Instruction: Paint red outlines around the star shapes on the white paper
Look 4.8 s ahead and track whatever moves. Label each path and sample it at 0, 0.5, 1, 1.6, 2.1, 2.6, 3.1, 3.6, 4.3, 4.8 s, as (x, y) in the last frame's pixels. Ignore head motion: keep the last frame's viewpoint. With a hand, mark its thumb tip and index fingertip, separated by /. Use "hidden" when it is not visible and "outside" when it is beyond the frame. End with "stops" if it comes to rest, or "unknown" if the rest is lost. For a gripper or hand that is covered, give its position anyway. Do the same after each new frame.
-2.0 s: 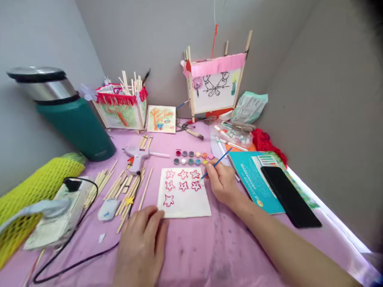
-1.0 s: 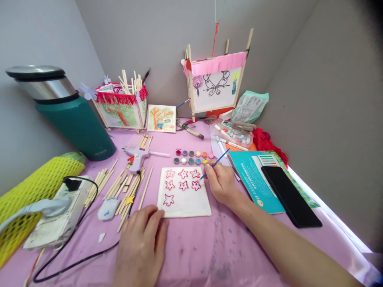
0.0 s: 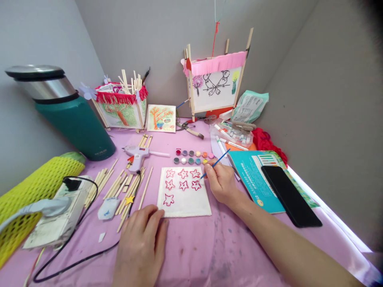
thin blue paintbrush: (214, 164) (215, 164) (214, 164) (213, 166) (213, 166) (213, 166) (218, 163) (210, 161) (193, 149) (202, 152)
right hand: (207, 167)/(205, 174) (209, 166)/(206, 173) (207, 166)/(205, 174) (206, 167)/(206, 176) (207, 167)/(206, 176) (207, 167)/(207, 176) (209, 165)/(206, 172) (200, 160)/(195, 158) (188, 149)/(183, 148) (196, 151)/(192, 155)

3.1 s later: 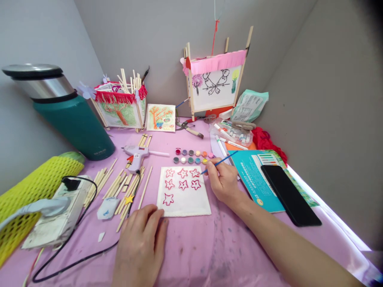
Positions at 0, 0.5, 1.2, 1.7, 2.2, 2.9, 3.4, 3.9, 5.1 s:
thin blue paintbrush: (218, 163) (209, 160) (193, 149) (202, 151) (195, 155) (197, 153) (198, 153) (196, 153) (219, 167)
right hand: (209, 164)/(205, 171) (200, 159)/(194, 157) (188, 148)/(183, 148) (196, 151)/(191, 154) (190, 155)/(187, 157) (192, 154)/(190, 155) (192, 153)/(190, 156) (192, 154)/(190, 156) (211, 167)/(209, 174)

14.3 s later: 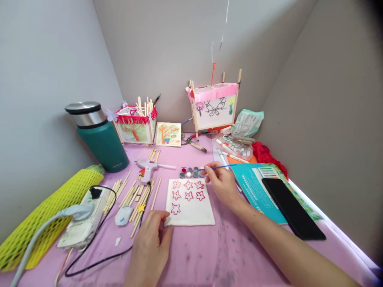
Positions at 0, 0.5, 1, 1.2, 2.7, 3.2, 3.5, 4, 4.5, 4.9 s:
thin blue paintbrush: (215, 168) (226, 179) (222, 180) (222, 180) (221, 181) (221, 182) (220, 182) (223, 184) (214, 184) (212, 176)
right hand: (206, 168)/(204, 171) (218, 179)/(216, 186) (214, 180)/(213, 186) (214, 181)/(212, 187) (213, 182)/(212, 190) (213, 182)/(211, 188) (213, 183)/(211, 189) (214, 184)/(211, 191) (206, 184)/(203, 191) (202, 177)/(199, 182)

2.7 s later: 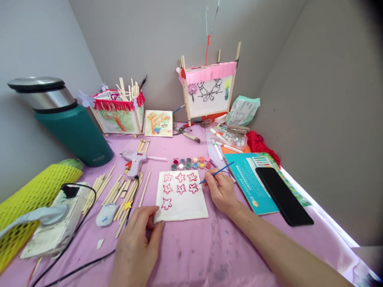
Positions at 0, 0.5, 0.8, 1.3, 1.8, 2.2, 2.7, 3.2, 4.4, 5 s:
thin blue paintbrush: (215, 173) (216, 173) (215, 173) (217, 175) (208, 176) (205, 167) (190, 155) (194, 153) (203, 176) (203, 177)
right hand: (207, 174)/(206, 182) (207, 174)/(205, 181) (206, 175)/(205, 181) (208, 176)/(205, 183) (199, 177)/(196, 184) (195, 169)/(192, 174) (184, 157)/(182, 160) (188, 156)/(185, 160) (195, 178)/(194, 186) (194, 179)/(193, 187)

